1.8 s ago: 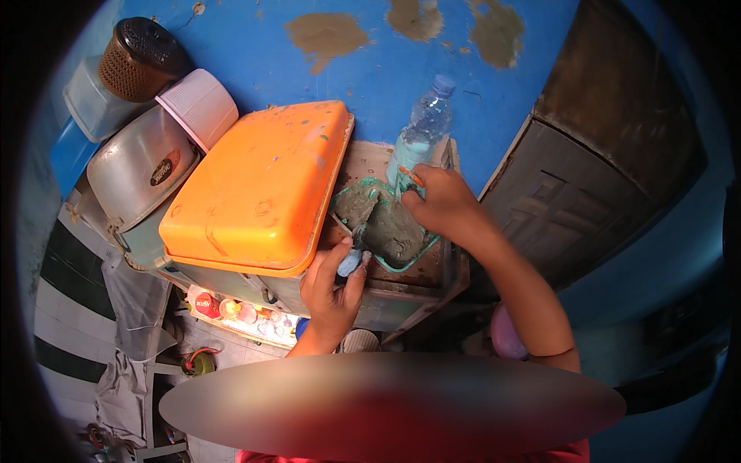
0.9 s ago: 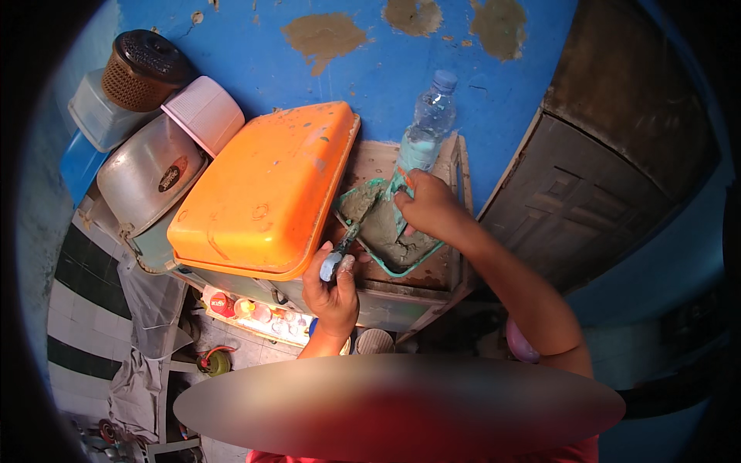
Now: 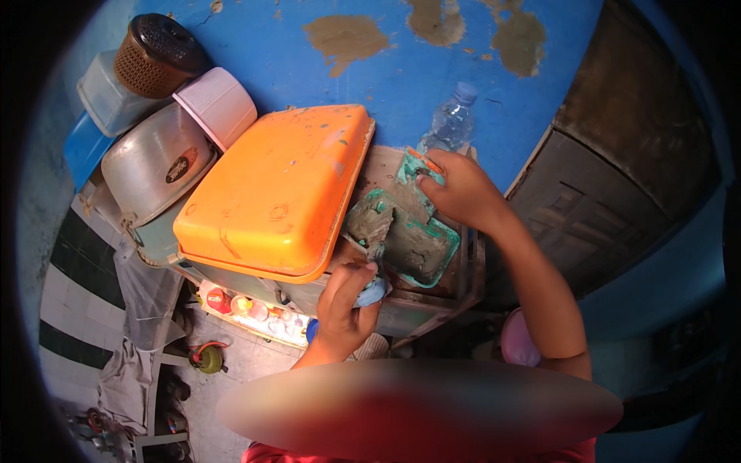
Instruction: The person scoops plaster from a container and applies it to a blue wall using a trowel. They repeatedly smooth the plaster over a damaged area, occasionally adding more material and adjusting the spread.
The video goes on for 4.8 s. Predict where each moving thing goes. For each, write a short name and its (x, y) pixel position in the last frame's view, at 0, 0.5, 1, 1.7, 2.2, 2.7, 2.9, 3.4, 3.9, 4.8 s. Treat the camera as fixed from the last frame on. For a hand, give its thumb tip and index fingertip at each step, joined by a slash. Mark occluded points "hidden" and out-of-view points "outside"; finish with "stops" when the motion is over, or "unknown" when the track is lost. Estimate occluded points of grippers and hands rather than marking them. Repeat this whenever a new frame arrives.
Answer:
blue-handled putty knife: (375, 257) (379, 279) (375, 283) (345, 285) (348, 279) (355, 275) (353, 278) (357, 278) stops
orange-handled teal-stained scraper: (416, 176) (387, 188) (381, 196) (387, 206) (403, 224) (405, 235) (415, 221) (418, 207) (409, 224) (402, 242)
left hand: (378, 288)/(370, 263) (374, 318)/(371, 289) (373, 315)/(361, 287) (357, 298)/(337, 268) (358, 299)/(334, 275) (368, 299)/(343, 274) (369, 301)/(344, 273) (363, 299)/(352, 269) (364, 298)/(355, 268) (375, 294)/(352, 266)
right hand: (423, 179)/(429, 173) (401, 191)/(403, 180) (391, 198)/(395, 187) (398, 205)/(399, 199) (417, 226)/(420, 217) (420, 239)/(420, 227) (428, 228)/(433, 217) (428, 217)/(437, 209) (422, 236)/(423, 223) (422, 244)/(422, 231)

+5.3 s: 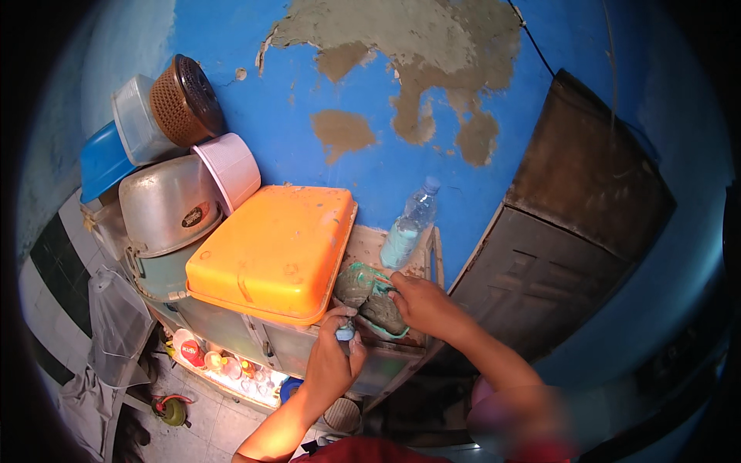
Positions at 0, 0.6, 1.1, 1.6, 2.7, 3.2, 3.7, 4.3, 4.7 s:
orange-handled teal-stained scraper: (382, 289) (396, 277) (390, 287) (393, 292) (401, 302) stops
clear plastic water bottle: (410, 226) (410, 226) (410, 226) (410, 226) (409, 227) (458, 188) (459, 269) (443, 353) (437, 361)
blue bottle cap: (432, 184) (432, 184) (432, 184) (432, 184) hidden hidden hidden (440, 239) hidden
left hand: (358, 338)/(344, 317) (353, 334)/(331, 309) (367, 338)/(339, 312) (356, 330)/(343, 312) (352, 371)/(318, 342) (384, 292)/(370, 265) (491, 304)/(439, 235) (447, 339)/(445, 332) (424, 333)/(447, 346)
right hand: (393, 297)/(397, 289) (400, 289)/(408, 283) (396, 296)/(405, 292) (394, 298)/(401, 295) (413, 172)/(436, 177) (468, 114)/(486, 122) (458, 175)/(474, 199) (438, 228)/(429, 240) (396, 273)/(402, 284)

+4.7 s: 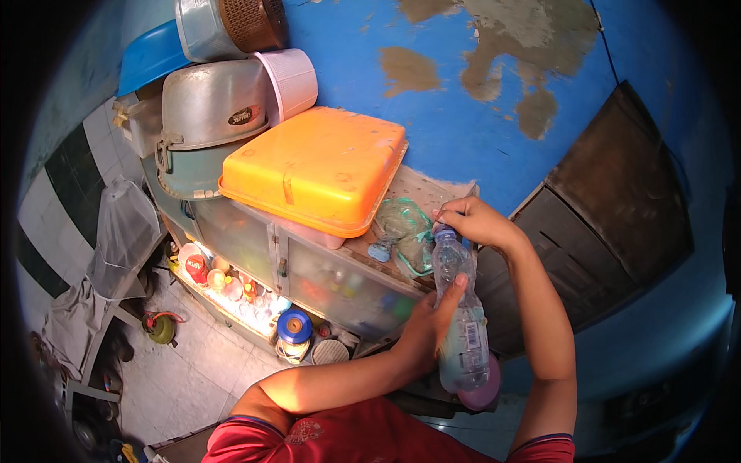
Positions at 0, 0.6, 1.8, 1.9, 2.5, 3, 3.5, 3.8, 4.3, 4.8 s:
blue-handled putty knife: (387, 243) (387, 243) (387, 243) (387, 243) (387, 243) (387, 243) (384, 241) (382, 248) (396, 245) (412, 247)
orange-handled teal-stained scraper: (426, 248) (426, 248) (426, 248) (426, 248) (426, 248) (426, 248) (426, 248) (432, 242) (439, 225) (428, 223)
clear plastic water bottle: (460, 310) (460, 323) (469, 281) (472, 272) (490, 164) (457, 173) (463, 172) stops
blue bottle cap: hidden hidden (515, 219) (514, 208) hidden hidden hidden (490, 136) stops
left hand: (459, 275)/(471, 298) (453, 275)/(471, 300) (492, 304)/(467, 262) (498, 295)/(466, 246) (468, 212)/(442, 174) (387, 285)/(387, 291) (385, 258)/(372, 235) (382, 264)/(371, 240) (389, 264)/(380, 241) (405, 266)/(398, 239)
right hand: (437, 214)/(438, 228) (433, 225)/(434, 237) (495, 215)/(514, 220) (494, 195)/(523, 212) (513, 113)/(525, 118) (474, 130)/(487, 131) (488, 134)/(505, 133) (437, 241)/(448, 234) (440, 229)/(450, 230) (422, 237)/(428, 230)

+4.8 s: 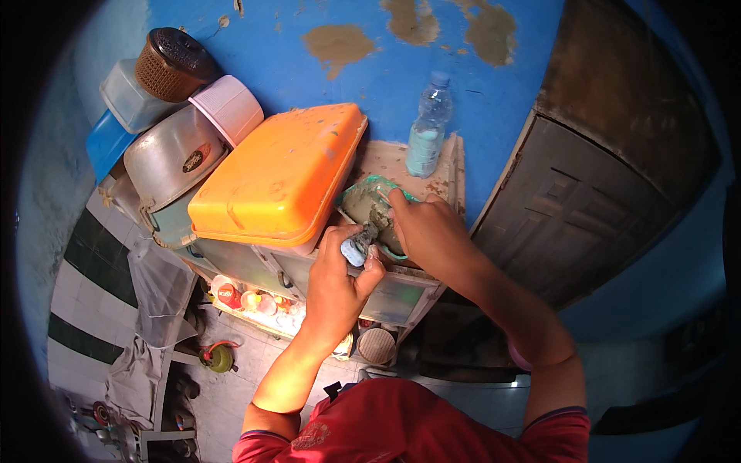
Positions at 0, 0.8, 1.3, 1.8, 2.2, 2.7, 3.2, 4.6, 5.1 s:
blue-handled putty knife: (365, 237) (356, 254) (363, 251) (365, 259) (363, 250) (360, 251) (355, 253) (336, 240) (344, 217)
orange-handled teal-stained scraper: (390, 201) (393, 188) (391, 198) (393, 200) (390, 200) (392, 196) (378, 213) (394, 195) (388, 186)
left hand: (374, 256)/(357, 230) (371, 277)/(348, 243) (383, 271)/(360, 236) (386, 281)/(362, 244) (385, 274)/(362, 237) (383, 274)/(361, 238) (378, 269)/(355, 237) (362, 248)/(335, 229) (363, 214)/(343, 209)
right hand: (395, 216)/(399, 207) (402, 192)/(413, 188) (409, 204)/(417, 198) (413, 206)/(422, 198) (415, 207)/(426, 200) (417, 198)/(427, 193) (406, 220)/(418, 214) (421, 190)/(433, 187) (404, 186)/(411, 181)

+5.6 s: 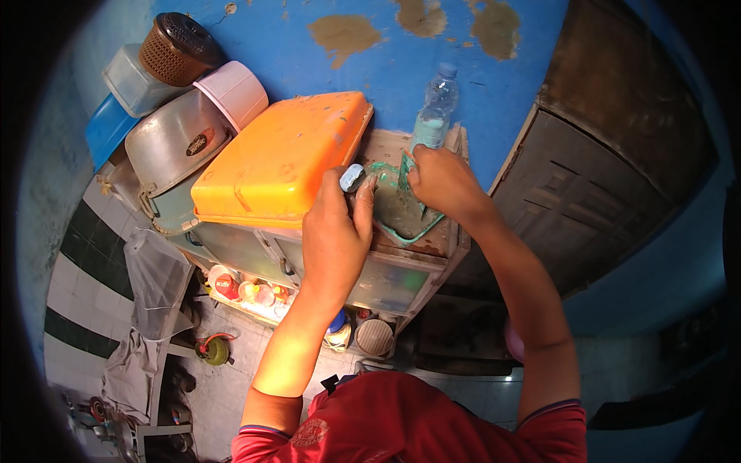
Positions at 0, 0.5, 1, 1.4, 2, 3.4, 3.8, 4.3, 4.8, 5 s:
blue-handled putty knife: (353, 183) (357, 203) (351, 210) (352, 213) (362, 214) (363, 223) (357, 223) (356, 220) (353, 218) (372, 224)
orange-handled teal-stained scraper: (405, 170) (391, 172) (393, 171) (391, 168) (396, 170) (417, 182) (403, 175) (399, 178) (401, 175) (406, 158)
green-rimmed plaster container: (401, 204) (401, 204) (401, 204) (401, 204) (401, 204) (391, 201) (389, 201) (386, 198) (394, 199) (397, 197)
left hand: (370, 185)/(351, 174) (366, 213)/(349, 194) (361, 220)/(344, 199) (360, 226)/(345, 204) (368, 227)/(351, 208) (368, 231)/(352, 212) (365, 231)/(348, 212) (365, 230)/(346, 210) (364, 229)/(348, 209) (378, 235)/(360, 214)
right hand: (410, 172)/(417, 167) (402, 172)/(408, 166) (402, 168)/(409, 162) (400, 166)/(406, 160) (405, 169)/(411, 161) (425, 184)/(433, 179) (409, 183)/(421, 179) (406, 182)/(416, 176) (412, 176)/(422, 170) (417, 157)/(428, 155)

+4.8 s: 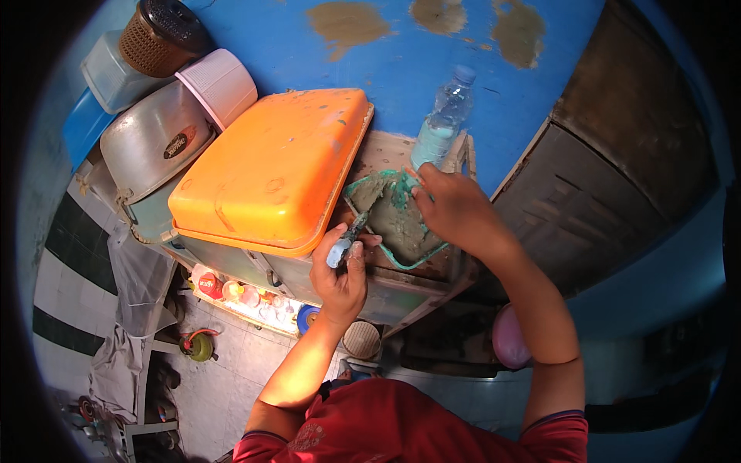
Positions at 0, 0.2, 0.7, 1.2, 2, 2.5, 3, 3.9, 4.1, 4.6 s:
blue-handled putty knife: (350, 236) (372, 248) (382, 255) (390, 263) (395, 265) (402, 265) (401, 270) (397, 268) hidden hidden
orange-handled teal-stained scraper: (404, 189) (411, 170) (384, 165) (374, 163) (368, 166) (371, 183) (371, 172) (374, 183) (387, 182) (388, 166)
left hand: (362, 248)/(345, 227) (378, 258)/(360, 238) (387, 278)/(375, 248) (398, 286)/(382, 254) (409, 281)/(385, 251) (402, 281)/(389, 250) (405, 275)/(400, 256) (405, 272)/(394, 252) unknown
right hand: (416, 191)/(428, 184) (424, 171)/(435, 168) (395, 158)/(394, 149) (387, 155)/(378, 142) (379, 157)/(366, 142) (384, 176)/(377, 167) (378, 164)/(373, 153) (384, 176)/(383, 164) (396, 172)/(397, 161) (391, 155)/(394, 147)

